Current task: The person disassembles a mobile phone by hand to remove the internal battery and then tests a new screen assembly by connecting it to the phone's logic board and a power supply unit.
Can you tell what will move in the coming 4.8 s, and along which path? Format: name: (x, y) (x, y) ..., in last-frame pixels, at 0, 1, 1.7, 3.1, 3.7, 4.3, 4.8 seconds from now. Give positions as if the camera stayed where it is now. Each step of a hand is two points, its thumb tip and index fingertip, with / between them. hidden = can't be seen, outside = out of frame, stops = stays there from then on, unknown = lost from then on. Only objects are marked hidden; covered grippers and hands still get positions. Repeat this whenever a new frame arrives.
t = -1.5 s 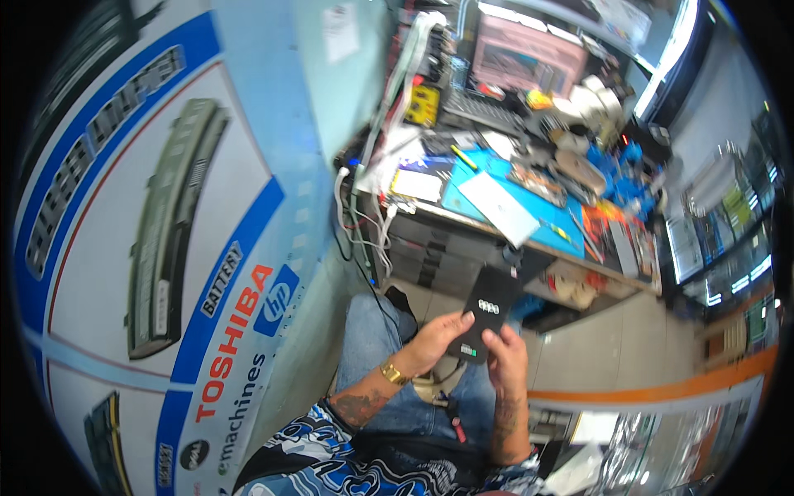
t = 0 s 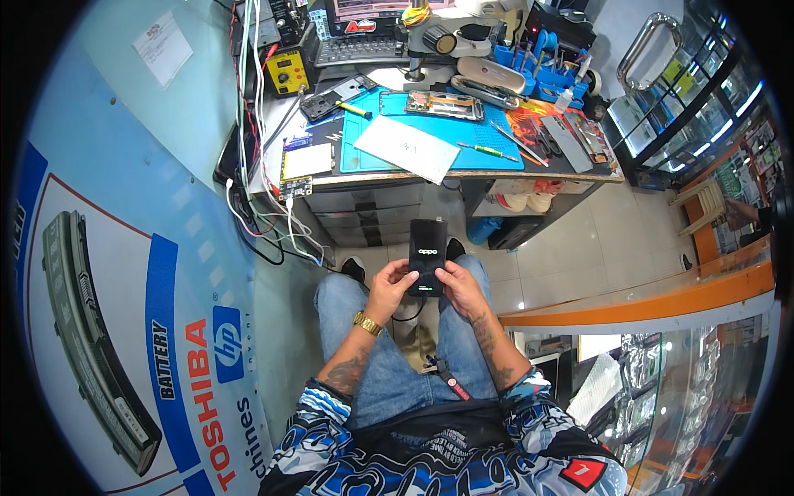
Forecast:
black OPPO smartphone: (427, 257) (422, 258) (424, 260) (403, 244) (402, 244) (395, 249) (397, 268)
left hand: (414, 272)/(415, 264) (411, 274)/(411, 270) (421, 278)/(423, 275) (406, 262)/(409, 259) (406, 260)/(410, 258) (395, 257)/(402, 255) (396, 275)/(401, 277)
right hand: (438, 269)/(429, 267) (433, 271)/(425, 268) (435, 271)/(427, 269) (421, 287)/(419, 292) (422, 285)/(416, 290) (416, 279)/(413, 289) (418, 298)/(412, 305)

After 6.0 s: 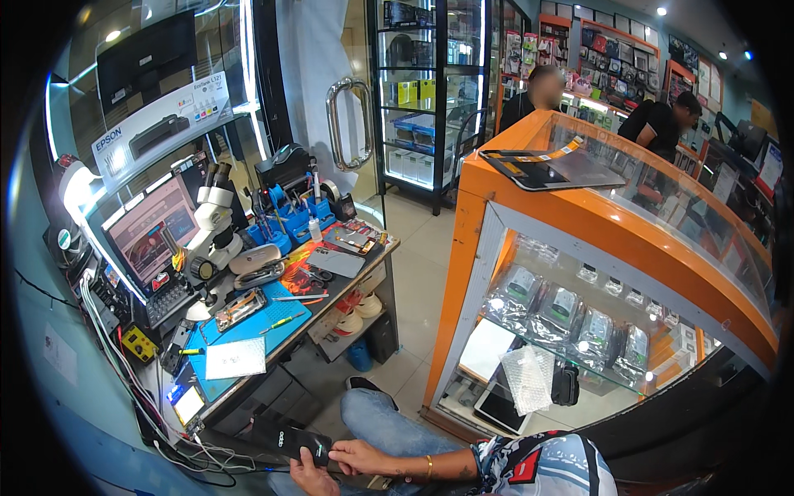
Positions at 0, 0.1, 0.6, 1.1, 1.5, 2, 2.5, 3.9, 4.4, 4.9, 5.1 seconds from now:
black OPPO smartphone: (292, 443) (291, 443) (271, 444) (304, 452) (311, 453) (299, 455) (292, 455) (325, 412) (331, 412) (333, 410) (337, 408)
black charging cable: (261, 469) (260, 469) (306, 472) (359, 469) (366, 477) (358, 468) (353, 464) stops
left hand: (309, 452)/(306, 446) (302, 450)/(309, 448) (278, 450)/(281, 446) (302, 459)/(307, 458) (306, 460)/(311, 459) (303, 460)/(310, 454) (302, 459)/(305, 456) (333, 431)/(331, 427) (278, 441)/(273, 431) (85, 301)/(76, 281) (82, 293)/(75, 279)
right hand: (328, 453)/(335, 462) (326, 453)/(333, 463) (334, 460)/(335, 460) (343, 454)/(330, 452) (339, 457)/(330, 454) (338, 453)/(329, 450) (343, 456)/(337, 454) (339, 416)/(331, 416) (337, 408)/(328, 407) (340, 405)/(329, 403) (344, 402)/(332, 401)

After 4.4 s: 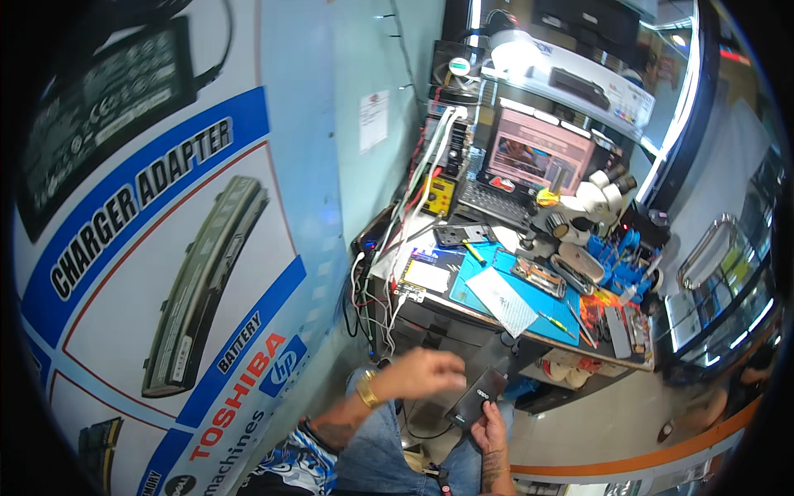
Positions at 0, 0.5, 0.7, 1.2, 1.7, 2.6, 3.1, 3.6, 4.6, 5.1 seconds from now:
black OPPO smartphone: (478, 398) (481, 399) (485, 402) (483, 401) (482, 401) (477, 404) (487, 391) (510, 304) (513, 298) (513, 298)
left hand: (462, 383)/(462, 369) (438, 121)/(441, 101) (437, 113)/(436, 98) (438, 113)/(444, 81) (443, 117)/(444, 87) (437, 113)/(440, 84) (433, 119)/(424, 116) (439, 119)/(429, 117) stops
right hand: (486, 403)/(483, 394) (492, 404)/(488, 393) (496, 406)/(492, 395) (494, 407)/(490, 396) (493, 407)/(489, 396) (489, 409)/(484, 400) (501, 392)/(494, 384) (516, 297)/(512, 299) (445, 112)/(473, 86) (445, 113)/(465, 93)

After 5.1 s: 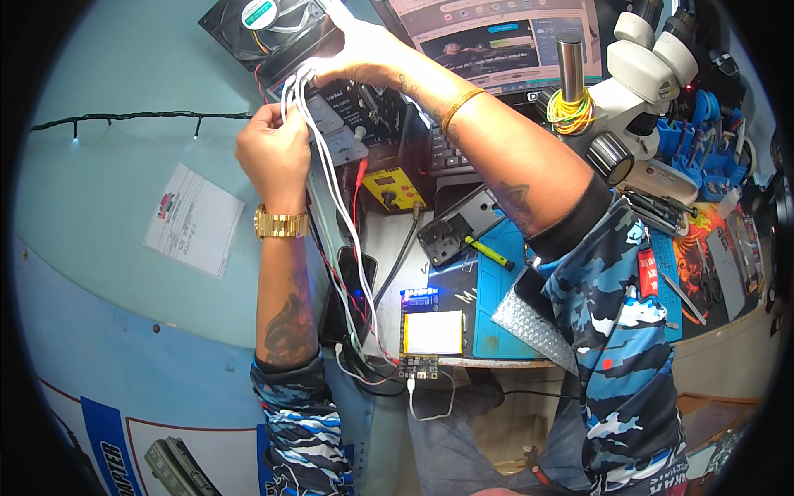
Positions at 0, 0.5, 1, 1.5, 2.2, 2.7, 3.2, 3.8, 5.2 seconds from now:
left hand: (294, 104)/(291, 109) (304, 137)/(290, 133) (541, 446)/(548, 435) (539, 431)/(538, 413) (545, 428)/(544, 411) (543, 426)/(541, 409) (542, 426)/(541, 409) (450, 398)/(461, 393) (361, 321)/(351, 316)
right hand: (310, 84)/(325, 30) (316, 89)/(325, 4) (661, 390)/(687, 347) (596, 419)/(638, 388) (599, 411)/(641, 377) (599, 410)/(640, 375) (598, 410)/(639, 376) (571, 433)/(584, 363) (320, 82)/(312, 23)

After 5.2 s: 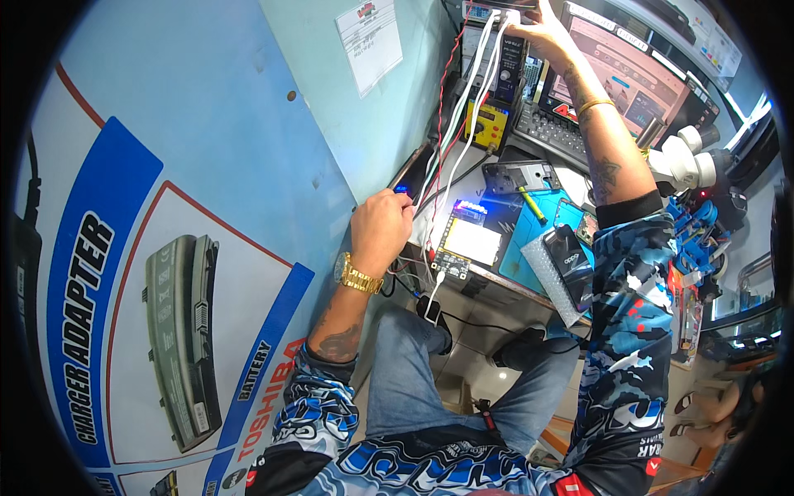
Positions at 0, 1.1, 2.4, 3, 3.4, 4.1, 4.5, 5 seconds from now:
left hand: (415, 209)/(405, 202) (475, 56)/(457, 43) (494, 23)/(485, 26) (481, 76)/(472, 67) (493, 376)/(497, 366) (487, 386)/(486, 374) (484, 379)/(481, 369) (479, 380)/(477, 368)
right hand: (501, 26)/outside (505, 26)/outside (509, 33)/(521, 8) (509, 38)/(547, 3) (580, 161)/(578, 123) (535, 389)/(579, 373) (540, 374)/(580, 358) (534, 377)/(574, 360)

